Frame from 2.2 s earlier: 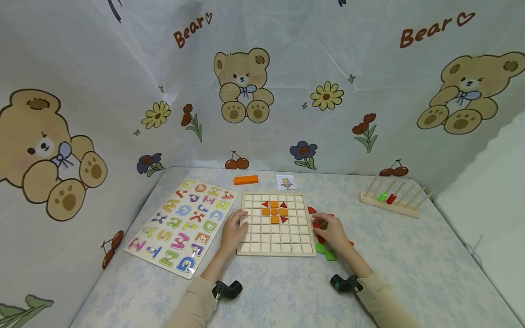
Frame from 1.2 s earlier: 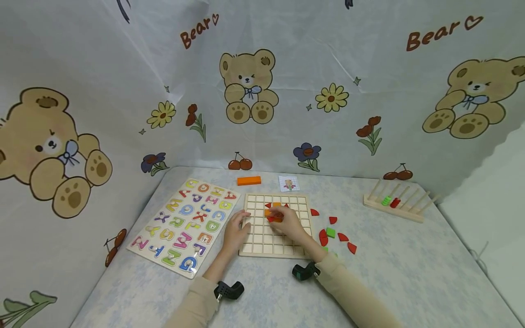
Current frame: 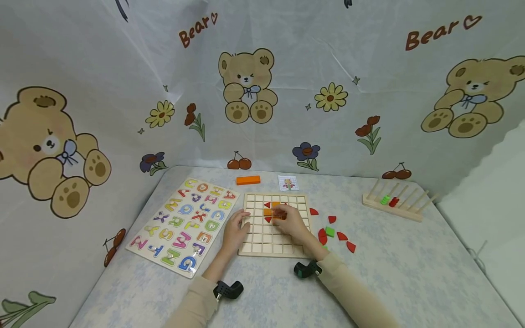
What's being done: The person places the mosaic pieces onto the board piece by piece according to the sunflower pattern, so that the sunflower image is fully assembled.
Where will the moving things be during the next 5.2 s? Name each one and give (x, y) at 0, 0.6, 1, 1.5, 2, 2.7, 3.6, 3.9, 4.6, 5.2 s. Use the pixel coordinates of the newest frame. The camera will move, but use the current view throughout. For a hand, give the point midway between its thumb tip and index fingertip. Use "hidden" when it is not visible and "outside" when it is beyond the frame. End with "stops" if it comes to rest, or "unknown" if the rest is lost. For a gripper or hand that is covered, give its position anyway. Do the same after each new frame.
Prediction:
green square mosaic piece: (330, 231) (330, 231) (330, 231) (329, 228) (306, 221) (277, 228) stops
right hand: (275, 216) (320, 219) (336, 228) (335, 228) (310, 221) (282, 227) (290, 227) (305, 230) (325, 247) (322, 241)

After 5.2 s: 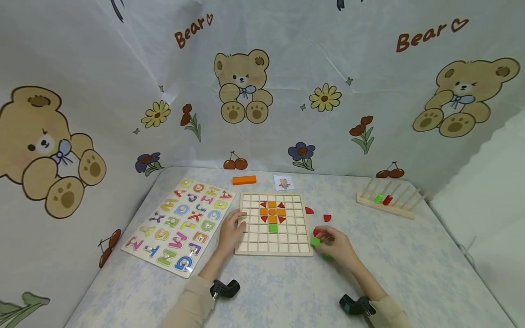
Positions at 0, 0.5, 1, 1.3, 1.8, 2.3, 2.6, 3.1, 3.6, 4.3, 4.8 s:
green square mosaic piece: (315, 241) (284, 236) (274, 237) stops
green square mosaic piece: (327, 257) (327, 257) (327, 257) (327, 257) (327, 257) (327, 257) (327, 255) (327, 253) (300, 243) (274, 245) (274, 246)
right hand: (318, 239) (287, 234) (276, 235) (276, 235) (277, 233) (309, 235) (323, 246) (326, 251) (300, 243) (275, 244) (275, 244)

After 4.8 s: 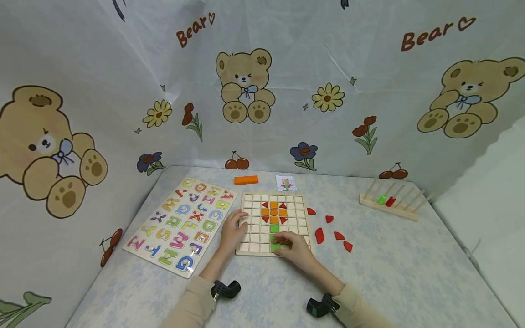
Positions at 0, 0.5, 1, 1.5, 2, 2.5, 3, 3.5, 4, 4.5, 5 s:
red quarter-circle mosaic piece: (319, 232) (319, 232) (319, 232) (319, 232) (298, 229) (285, 228) stops
red quarter-circle mosaic piece: (320, 240) (320, 240) (320, 240) (320, 240) (320, 240) (320, 240) (320, 240) (320, 240) (320, 240) (319, 239) (303, 235)
right hand: (277, 245) (282, 240) (316, 229) (318, 229) (297, 227) (283, 227) (286, 228) (296, 226) (320, 235) (321, 238) (303, 235)

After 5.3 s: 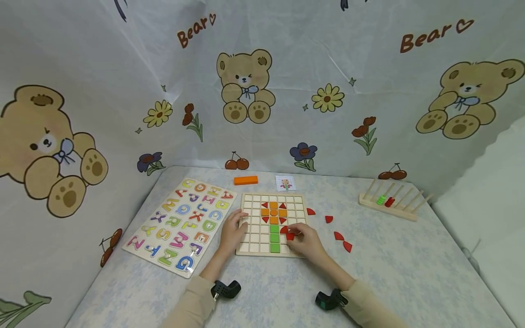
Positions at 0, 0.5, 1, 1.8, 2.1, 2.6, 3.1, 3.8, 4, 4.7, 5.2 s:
red quarter-circle mosaic piece: (329, 219) (329, 219) (329, 219) (329, 219) (327, 219) (327, 220) (302, 224) (294, 229) stops
right hand: (290, 236) (285, 237) (294, 229) (331, 217) (330, 216) (328, 217) (303, 222) (293, 227) (300, 219) (312, 208) (313, 208)

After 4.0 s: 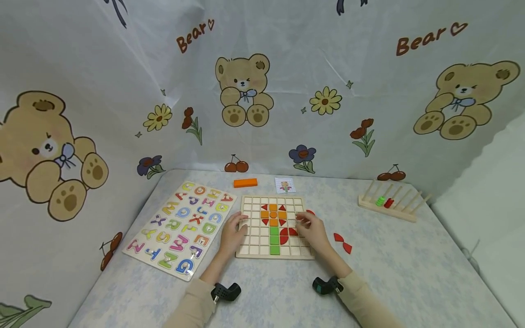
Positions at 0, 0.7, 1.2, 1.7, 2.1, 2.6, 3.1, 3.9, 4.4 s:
red quarter-circle mosaic piece: (310, 212) (310, 212) (310, 212) (298, 212) (273, 223) (264, 229) stops
right hand: (299, 221) (311, 210) (312, 210) (299, 211) (272, 222) (263, 226) (265, 227) (324, 227) (337, 234)

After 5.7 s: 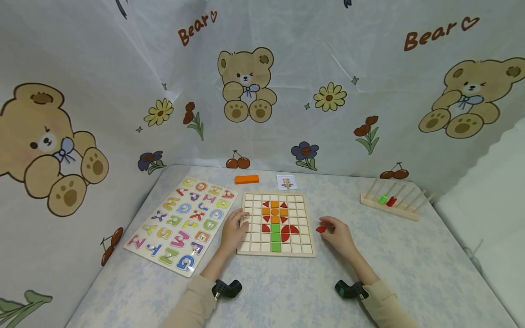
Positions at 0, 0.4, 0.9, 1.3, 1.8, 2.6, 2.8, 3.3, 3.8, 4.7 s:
red quarter-circle mosaic piece: (321, 230) (307, 223) (265, 226) (258, 228) stops
red quarter-circle mosaic piece: (349, 246) (349, 246) (349, 246) (349, 246) (349, 246) (349, 246) (349, 245) (348, 244) (341, 240) (268, 233)
right hand: (325, 226) (310, 220) (268, 223) (259, 225) (258, 224) (314, 225) (332, 228) (349, 239) (342, 238) (269, 232)

